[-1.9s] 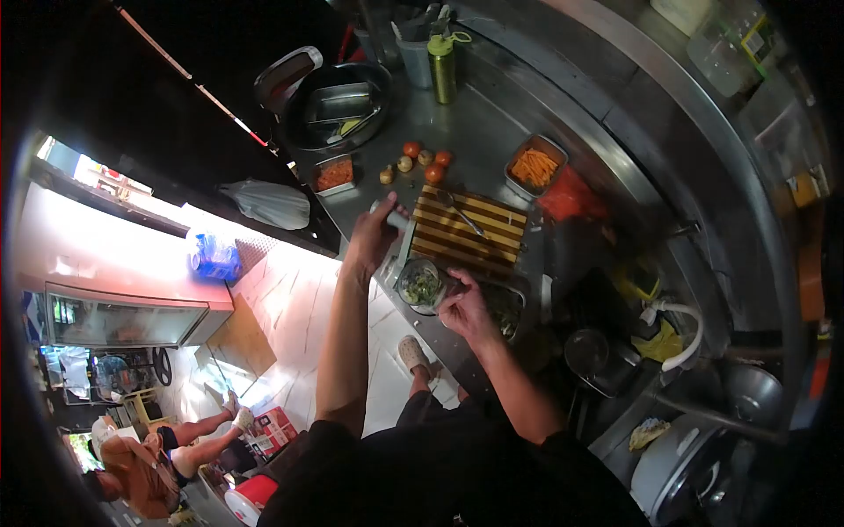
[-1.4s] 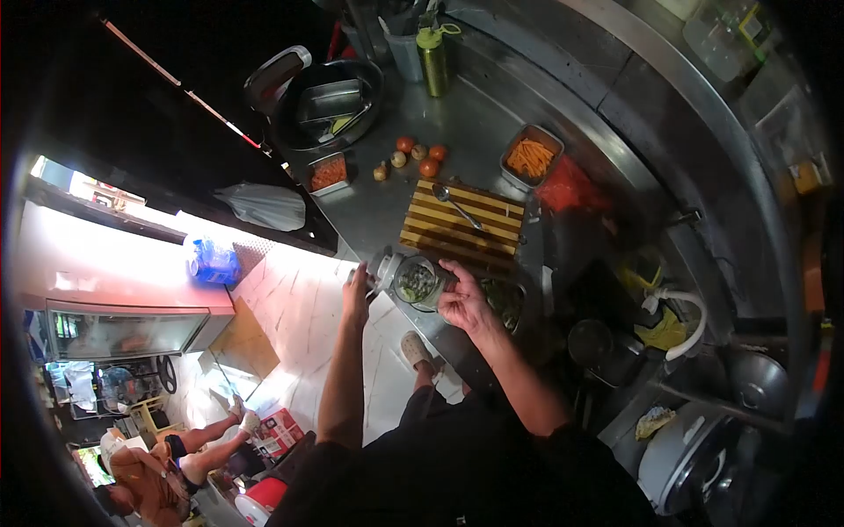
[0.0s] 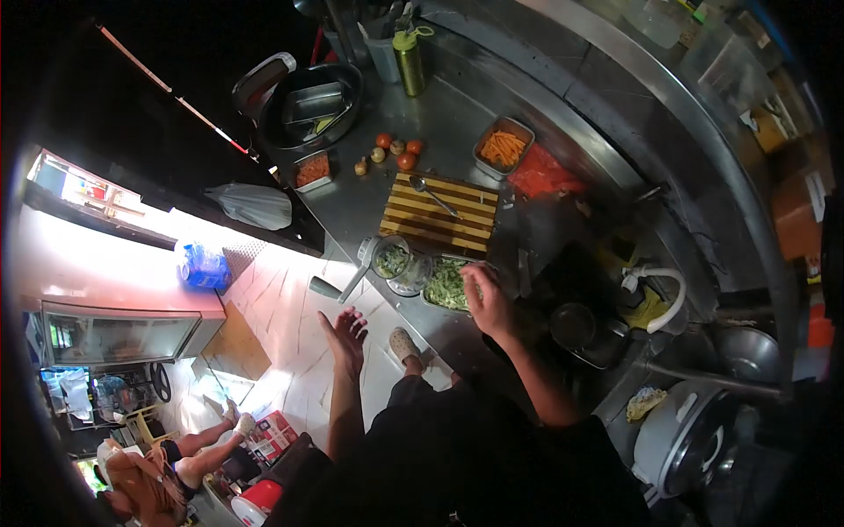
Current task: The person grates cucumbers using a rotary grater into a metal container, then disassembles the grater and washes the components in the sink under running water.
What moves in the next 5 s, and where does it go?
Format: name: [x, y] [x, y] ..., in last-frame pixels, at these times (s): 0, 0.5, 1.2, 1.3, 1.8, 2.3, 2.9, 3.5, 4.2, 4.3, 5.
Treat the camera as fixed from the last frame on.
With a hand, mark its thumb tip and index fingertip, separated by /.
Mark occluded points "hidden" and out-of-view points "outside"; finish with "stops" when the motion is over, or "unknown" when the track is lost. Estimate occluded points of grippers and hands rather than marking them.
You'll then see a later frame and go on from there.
metal container of grated cucumber: [448, 283] [448, 283] [448, 283] [448, 283] [483, 306] [522, 330] [320, 158] [316, 192] [323, 192] stops
left hand: [317, 313]/[352, 311] [378, 335]/[386, 337] [403, 329]/[408, 327] [405, 330]/[411, 330] [416, 347]/[419, 344] [426, 359]/[432, 347] [303, 367]/[304, 359] [313, 395]/[320, 394] [335, 247]/[343, 231] [359, 252]/[364, 236] [369, 253]/[359, 246]
right hand: [465, 282]/[463, 271] [479, 281]/[482, 276] [510, 326]/[512, 328] [498, 310]/[499, 312] [502, 322]/[502, 323] [544, 360]/[542, 348] [378, 158]/[373, 156] [342, 192]/[343, 189] [432, 292]/[430, 282] [415, 286]/[413, 275] [411, 280]/[408, 283]

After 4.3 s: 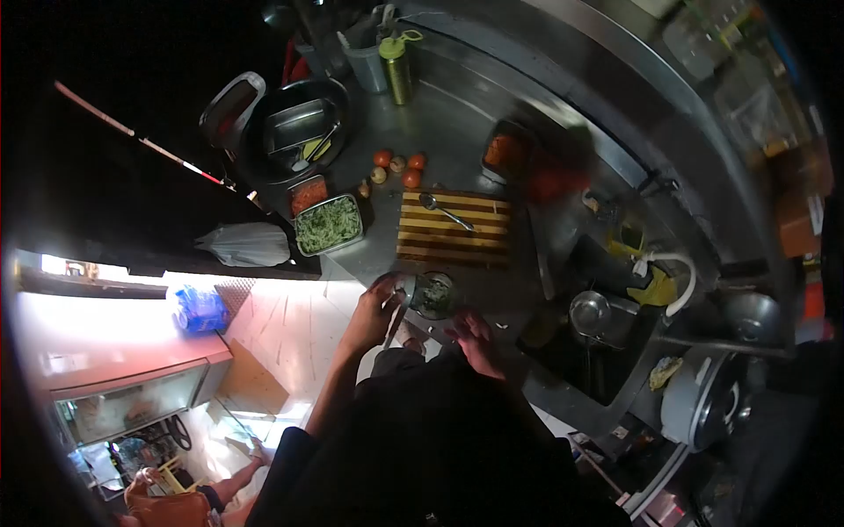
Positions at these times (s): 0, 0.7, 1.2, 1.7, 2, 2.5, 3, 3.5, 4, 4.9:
grey grater crank handle: [397, 314] [396, 319] [398, 321] [392, 321] [396, 297] [415, 232] [475, 186] [497, 188] stops
perforated metal grater drum: [434, 296] [436, 298] [437, 299] [433, 300] [436, 302] [519, 321] [593, 360] [618, 347] [643, 330] [626, 326]
left hand: [400, 297]/[400, 278] [410, 295]/[392, 286] [414, 290]/[400, 267] [409, 293]/[402, 281] [406, 293]/[411, 277] [424, 229]/[419, 207] [486, 169]/[474, 168] [641, 279]/[636, 273] [647, 261]/[655, 270] [641, 303]/[632, 310]
right hand: [460, 318]/[454, 306] [453, 312]/[450, 314] [452, 312]/[452, 309] [457, 318]/[459, 315] [456, 316]/[463, 321] [534, 331]/[533, 336] [591, 371]/[588, 370] [616, 361]/[611, 358] [643, 339]/[639, 337] [619, 331]/[616, 332]

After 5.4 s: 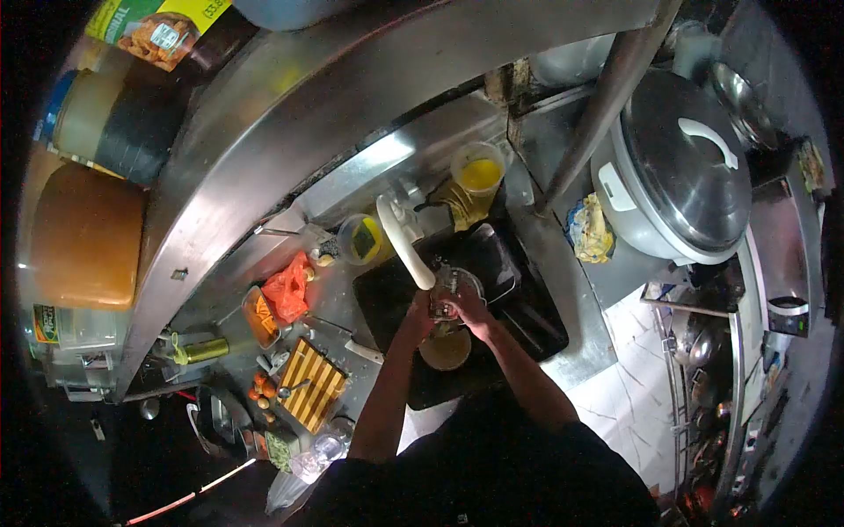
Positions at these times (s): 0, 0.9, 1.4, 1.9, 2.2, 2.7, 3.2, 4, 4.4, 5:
perforated metal grater drum: [444, 303] [447, 305] [450, 299] [445, 308] [442, 301] [446, 292] [451, 303] [449, 299] [448, 283] [439, 297]
left hand: [430, 278]/[445, 284] [446, 288]/[445, 278] [433, 289]/[430, 274] [423, 291]/[433, 291] [423, 292]/[444, 290] [426, 304]/[441, 306] [441, 276]/[442, 258] [421, 281]/[426, 275] [435, 298]/[433, 287] [393, 288]/[430, 282]
right hand: [437, 300]/[440, 283] [438, 324]/[441, 275] [455, 284]/[447, 276] [437, 305]/[440, 289] [434, 297]/[444, 274] [437, 293]/[447, 273] [443, 297]/[453, 276] [456, 275]/[456, 267] [454, 294]/[459, 262] [444, 286]/[442, 272]

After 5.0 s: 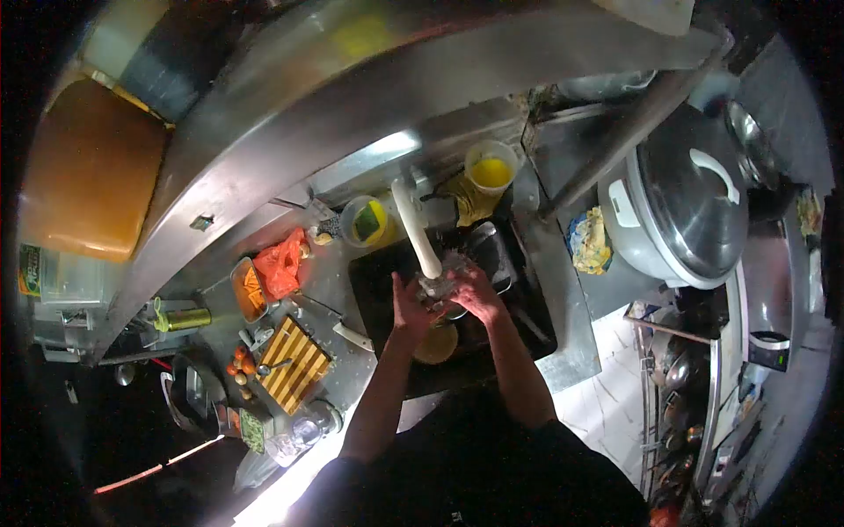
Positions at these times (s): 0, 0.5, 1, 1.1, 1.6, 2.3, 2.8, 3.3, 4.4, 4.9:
perforated metal grater drum: [439, 289] [451, 299] [429, 296] [417, 308] [382, 322] [371, 344] [371, 351] [373, 344] [429, 357] [425, 356]
left hand: [394, 274]/[429, 273] [450, 278]/[448, 270] [421, 283]/[421, 276] [399, 287]/[412, 286] [356, 304]/[381, 297] [345, 328]/[366, 319] [371, 360]/[374, 339] [349, 312]/[372, 316] [373, 394]/[373, 379] [348, 459]/[344, 455]
right hand: [446, 278]/[443, 264] [459, 271]/[456, 262] [441, 271]/[439, 270] [426, 248]/[433, 240] [405, 220]/[404, 222] [410, 374]/[407, 359] [390, 380]/[385, 357] [387, 384]/[388, 368] [424, 378]/[412, 331] [420, 368]/[410, 342]

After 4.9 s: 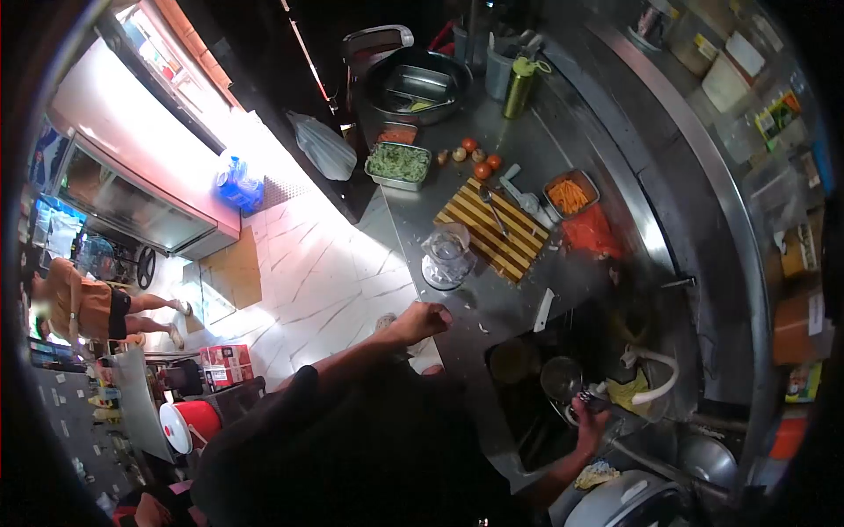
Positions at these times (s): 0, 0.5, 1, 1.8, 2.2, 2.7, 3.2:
perforated metal grater drum: [584, 406] [498, 379] [479, 299] [447, 264] [446, 254] stops
left hand: [444, 328]/[447, 323] [373, 266]/[378, 263] [414, 236]/[421, 232] [427, 236]/[433, 222] [432, 224]/[435, 225] [429, 227]/[432, 222] [423, 211]/[426, 219]
right hand: [575, 404]/[589, 391] [497, 375]/[513, 372] [487, 300]/[500, 295] [454, 277]/[464, 269] [453, 272]/[455, 261] [458, 271]/[461, 261] [474, 267]/[465, 266]

